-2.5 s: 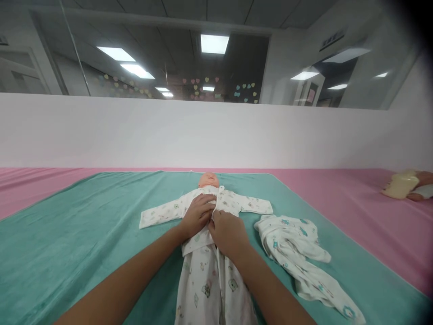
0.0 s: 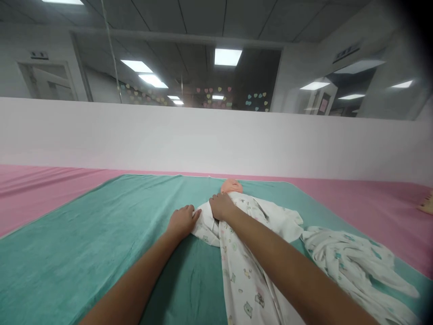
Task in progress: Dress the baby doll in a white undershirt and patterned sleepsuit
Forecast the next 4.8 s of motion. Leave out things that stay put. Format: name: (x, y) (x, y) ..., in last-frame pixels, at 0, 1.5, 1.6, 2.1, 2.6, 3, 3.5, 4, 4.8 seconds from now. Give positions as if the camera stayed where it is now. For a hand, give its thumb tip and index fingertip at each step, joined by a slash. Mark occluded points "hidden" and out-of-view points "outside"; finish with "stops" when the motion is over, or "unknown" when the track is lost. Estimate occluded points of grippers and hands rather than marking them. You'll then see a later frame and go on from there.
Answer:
white patterned baby top: (233, 217) (210, 220) (210, 223) (214, 230) stops
baby doll: (239, 226) (247, 224) stops
left hand: (200, 210)/(194, 215) (184, 207)/(185, 211) (184, 207)/(185, 211) (188, 207)/(187, 211) (188, 210)/(190, 206) (190, 209)/(190, 205) stops
right hand: (214, 210)/(212, 203) (202, 255)/(198, 249) (214, 253)/(205, 245) (273, 219)/(266, 207) (295, 211)/(296, 211) (305, 212)/(308, 213) (314, 206)/(308, 217) (309, 203)/(308, 219) (309, 204)/(310, 220)

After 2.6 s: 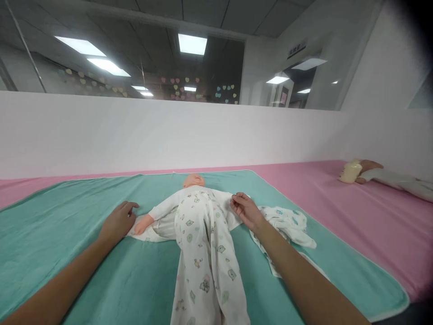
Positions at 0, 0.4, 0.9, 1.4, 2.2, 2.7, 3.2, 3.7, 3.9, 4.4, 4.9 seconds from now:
right hand: (235, 198)/(237, 197) (239, 197)/(242, 198) (246, 191)/(242, 202) (245, 189)/(242, 204) (245, 190)/(245, 204) (244, 191)/(245, 204) (245, 191)/(247, 206) (243, 191)/(246, 206) (243, 191)/(245, 206) (241, 192)/(243, 206) (233, 201)/(240, 202)

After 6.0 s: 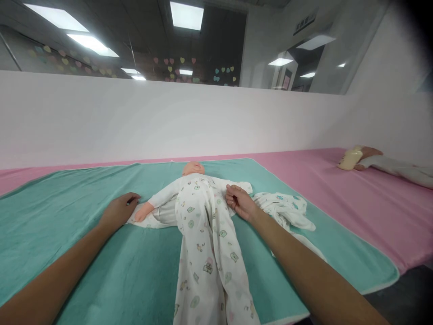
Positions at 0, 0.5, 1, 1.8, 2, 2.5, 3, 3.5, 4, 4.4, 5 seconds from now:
right hand: (229, 188)/(234, 194) (225, 197)/(233, 196) (225, 196)/(235, 196) (226, 197)/(238, 196) (225, 196)/(239, 197) (229, 190)/(237, 197) (227, 190)/(227, 194) (227, 193)/(227, 192) (225, 193)/(224, 193) (224, 195)/(229, 194) (223, 192)/(225, 195)

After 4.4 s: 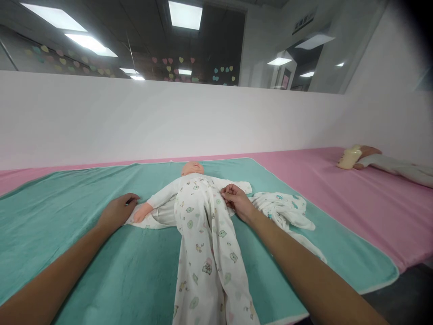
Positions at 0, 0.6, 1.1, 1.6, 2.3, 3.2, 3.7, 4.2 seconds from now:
right hand: (223, 194)/(228, 194) (223, 192)/(224, 194) (222, 193)/(224, 194) (223, 192)/(220, 188) (229, 185)/(223, 191) (225, 189)/(222, 196) stops

